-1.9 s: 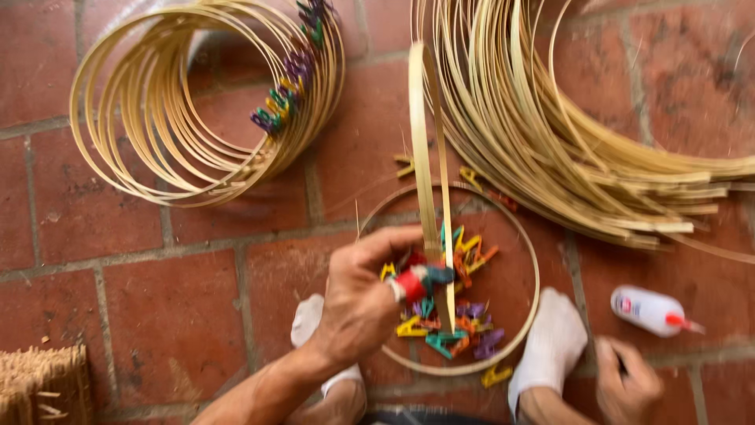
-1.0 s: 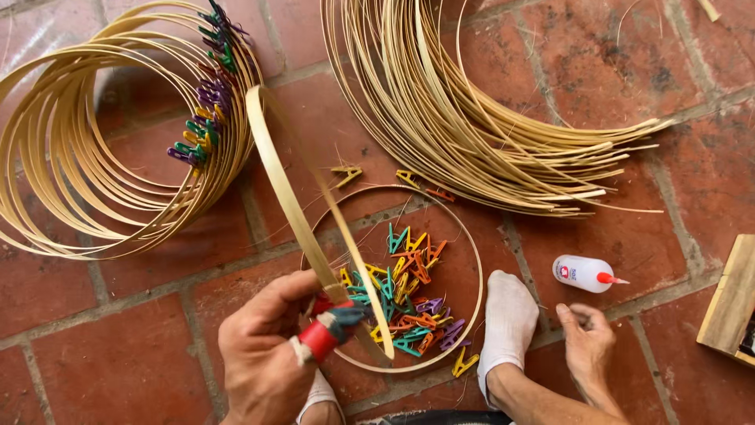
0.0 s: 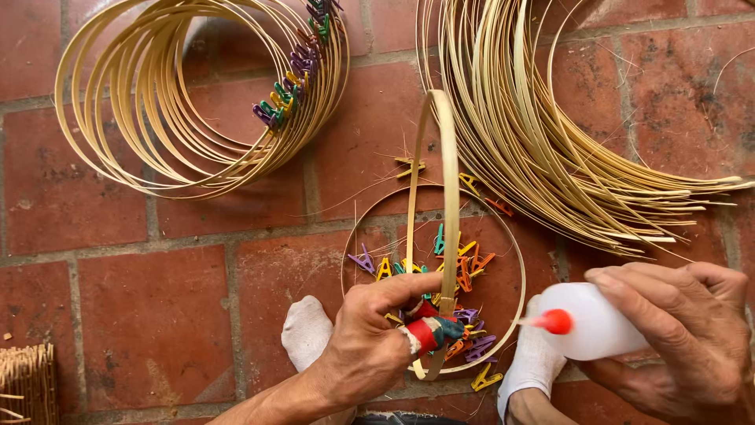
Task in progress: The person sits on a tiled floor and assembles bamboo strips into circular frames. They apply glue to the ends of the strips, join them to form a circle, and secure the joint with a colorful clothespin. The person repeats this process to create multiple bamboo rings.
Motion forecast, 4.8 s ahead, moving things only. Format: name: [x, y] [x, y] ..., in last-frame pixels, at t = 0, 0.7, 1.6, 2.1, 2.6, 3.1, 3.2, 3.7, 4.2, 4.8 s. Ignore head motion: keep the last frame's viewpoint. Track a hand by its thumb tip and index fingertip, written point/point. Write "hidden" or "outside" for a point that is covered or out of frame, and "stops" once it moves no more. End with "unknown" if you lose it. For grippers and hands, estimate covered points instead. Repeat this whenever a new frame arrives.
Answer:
white glue bottle with red nozzle: [590, 321] [593, 316] [613, 273] [616, 292] stops
bamboo strip: [449, 218] [475, 216] [444, 217] [444, 225] [415, 219] [410, 222] [411, 223] [412, 223] [556, 260] [589, 240]
purple clothespin: hidden hidden hidden hidden [496, 273] [460, 288] [459, 288] [443, 314] [495, 393] [506, 406]
orange clothespin: hidden hidden hidden hidden hidden hidden hidden hidden [584, 251] [438, 339]
left hand: [447, 330]/[454, 284] [460, 333]/[470, 277] [441, 326]/[447, 277] [433, 339]/[442, 304] [435, 318]/[438, 277] [435, 315]/[433, 269] [436, 318]/[434, 271] [406, 334]/[413, 288] [459, 396]/[471, 312] [456, 395]/[465, 329]
right hand: [572, 358]/[600, 278] [601, 361]/[583, 297] [594, 276]/[639, 262] [502, 331]/[489, 318] [535, 286]/[536, 262] [498, 291]/[495, 271] [493, 291]/[488, 268] [512, 256]/[509, 248] [570, 244]/[592, 207] [455, 373]/[422, 298]

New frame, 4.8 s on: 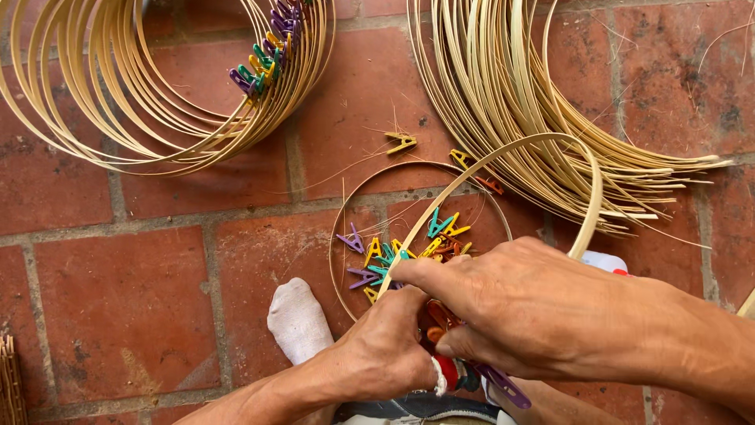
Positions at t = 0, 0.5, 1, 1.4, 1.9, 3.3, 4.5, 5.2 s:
bamboo strip: [590, 218] [431, 212] outside [208, 20] [197, 17] hidden hidden hidden
bamboo strip: hidden hidden hidden hidden hidden [374, 381] [396, 368] [406, 374]
thin bamboo hoop: [421, 254] [421, 254] [421, 254] [421, 254] [421, 254] [421, 254] [421, 254] [429, 293]
purple clothespin: [504, 384] [439, 282] hidden hidden hidden hidden hidden hidden
orange clothespin: [440, 321] [361, 237] [164, 67] [215, 100] stops
left hand: [454, 375]/[461, 309] [391, 275]/[396, 269] [191, 72]/[176, 72] [207, 108]/[209, 101] [186, 124]/[180, 111] [277, 181]/[274, 164] [304, 172]/[304, 159] [360, 225]/[368, 219]
right hand: [456, 355]/[420, 280] [488, 226]/[485, 175] [683, 229]/[675, 233] [662, 245]/[654, 242] [597, 192]/[599, 204] [498, 224]/[499, 204] [497, 215]/[492, 213] [481, 241]/[475, 236]

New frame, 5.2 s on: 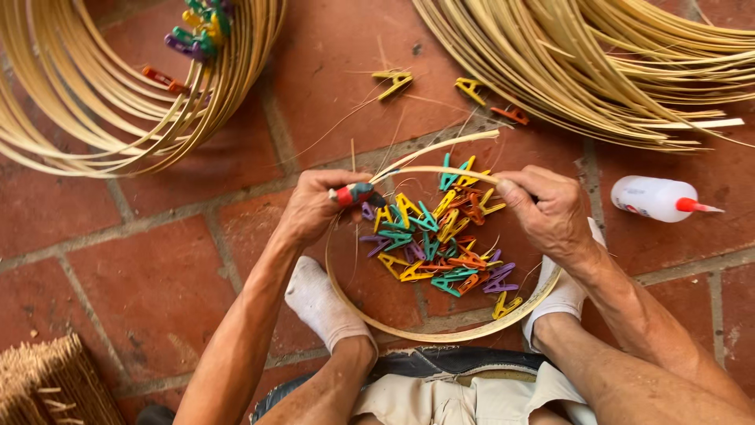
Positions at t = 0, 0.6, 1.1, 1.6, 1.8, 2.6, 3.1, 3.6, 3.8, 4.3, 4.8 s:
white glue bottle with red nozzle: [656, 198] [656, 198] [656, 198] [656, 198] [656, 198] [656, 198] [656, 198] [648, 192] [644, 198] [647, 279] [675, 293]
bamboo strip: [431, 338] [441, 331] [436, 333] [456, 356] [501, 331] outside [447, 83] [415, 118] [442, 127] [491, 124] [509, 127]
thin bamboo hoop: [446, 254] [458, 261] [446, 255] [437, 240] stops
left hand: [362, 188]/[371, 179] [455, 214]/[467, 199] [439, 190]/[457, 179] [407, 253]/[437, 221] [440, 326]/[479, 296] [442, 324]/[478, 314] [446, 250]/[447, 228] [436, 269]/[437, 220] [446, 287]/[447, 238] [472, 291]/[482, 226] [478, 296]/[490, 241]
right hand: [502, 185]/[495, 180] [503, 223]/[499, 212] [493, 207]/[486, 198] [548, 269]/[527, 264] [546, 316]/[523, 314] [514, 329]/[525, 317] [712, 198]/[750, 187] [620, 188]/[666, 175] [609, 218]/[675, 176] [612, 297]/[638, 212] [640, 293]/[652, 221]

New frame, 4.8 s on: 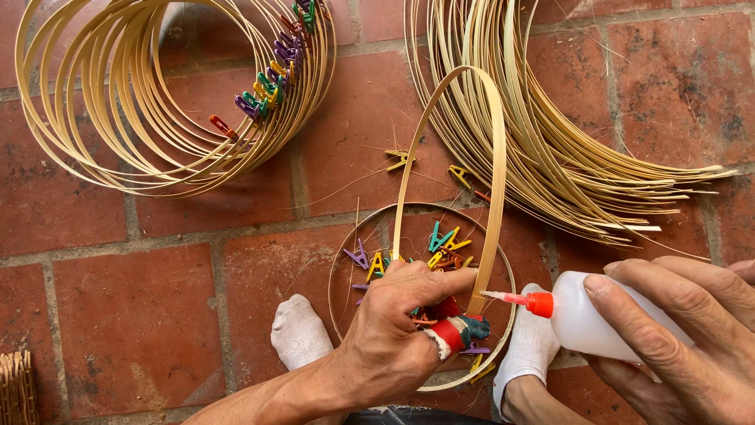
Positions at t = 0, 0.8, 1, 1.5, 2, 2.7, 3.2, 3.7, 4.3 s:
white glue bottle with red nozzle: [604, 315] [609, 261] [608, 280] stops
bamboo strip: [495, 201] [448, 200] [446, 194] [470, 186] [494, 217] [466, 202] [473, 207] [564, 233] [549, 219]
yellow clothespin: hidden hidden hidden hidden [469, 335] [439, 318] [450, 320] [474, 370] [474, 369]
orange clothespin: hidden hidden hidden hidden hidden hidden hidden [466, 336] [427, 328]
left hand: [465, 330]/[477, 284] [436, 322]/[442, 271] [417, 319]/[420, 271] [417, 324]/[420, 282] [438, 347]/[444, 306] [398, 334]/[406, 284] [411, 330]/[407, 308] [435, 368]/[439, 348] [431, 367]/[423, 349]
right hand: [590, 348]/[594, 282] [589, 273]/[635, 236] [592, 277]/[629, 264] [473, 282]/[475, 272] [499, 350]/[481, 319] [475, 260]/[478, 248] [450, 274]/[447, 241] [476, 355]/[450, 311] [437, 352]/[418, 322]

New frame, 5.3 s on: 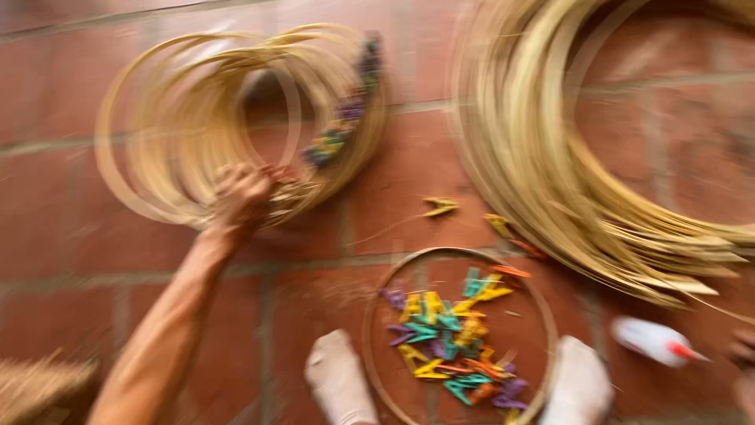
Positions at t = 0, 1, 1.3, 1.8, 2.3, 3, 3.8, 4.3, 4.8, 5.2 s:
bamboo strip: [195, 130] [290, 133] stops
bamboo strip: hidden [559, 166] [460, 383] outside [426, 421] outside outside outside [362, 368] [432, 355]
thin bamboo hoop: [460, 342] [460, 342] [460, 342] [460, 342] [460, 342] [464, 366] [467, 377] [465, 348] [467, 337] [467, 337]
left hand: [274, 181]/[270, 180] [360, 245]/[382, 241] [397, 222]/[403, 216] [333, 257]/[331, 241] [349, 251]/[345, 233] [394, 292]/[404, 283] [460, 334]/[489, 325] [444, 250]/[456, 237] outside/[513, 397] outside/[528, 412]
right hand: outside/[750, 310] outside [713, 384]/[705, 378] [543, 320]/[547, 300] [563, 314]/[562, 300] [511, 309]/[507, 301] [514, 351]/[507, 339] [544, 287]/[535, 281] outside outside

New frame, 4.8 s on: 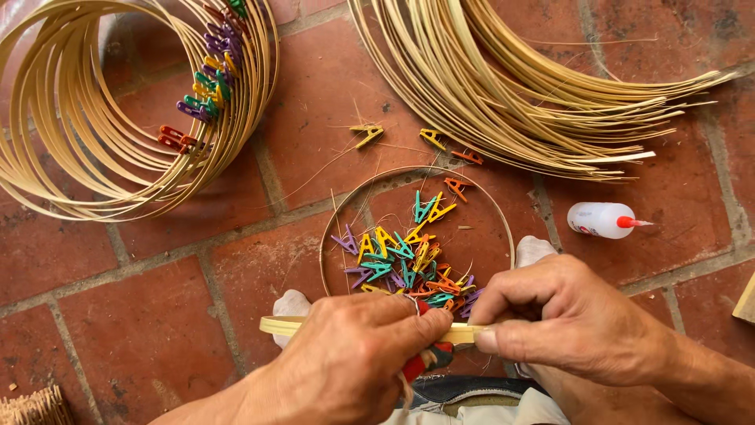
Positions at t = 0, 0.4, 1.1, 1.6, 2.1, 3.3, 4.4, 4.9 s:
white glue bottle with red nozzle: [602, 220] [602, 220] [603, 220] [603, 220] [584, 226] [569, 252] [586, 216] [586, 216]
bamboo strip: [289, 326] [348, 294] [427, 140] [373, 141] [414, 159] [431, 166] [389, 174] [431, 181]
yellow clothespin: [440, 210] [440, 210] [440, 210] [440, 210] [440, 210] [440, 210] [440, 210] [441, 299]
left hand: [406, 354]/[444, 311] [418, 371]/[449, 325] [419, 267]/[415, 253] [390, 275]/[387, 225] [415, 292]/[411, 253] [426, 300]/[424, 249] [392, 304]/[387, 255] [416, 316]/[417, 275]
right hand: [485, 336]/[478, 336] [488, 359]/[492, 358] [532, 235]/[539, 214] [576, 227]/[636, 206] [557, 260]/[611, 193] [574, 285]/[556, 210] [451, 221]/[457, 215] [477, 306]/[453, 281]

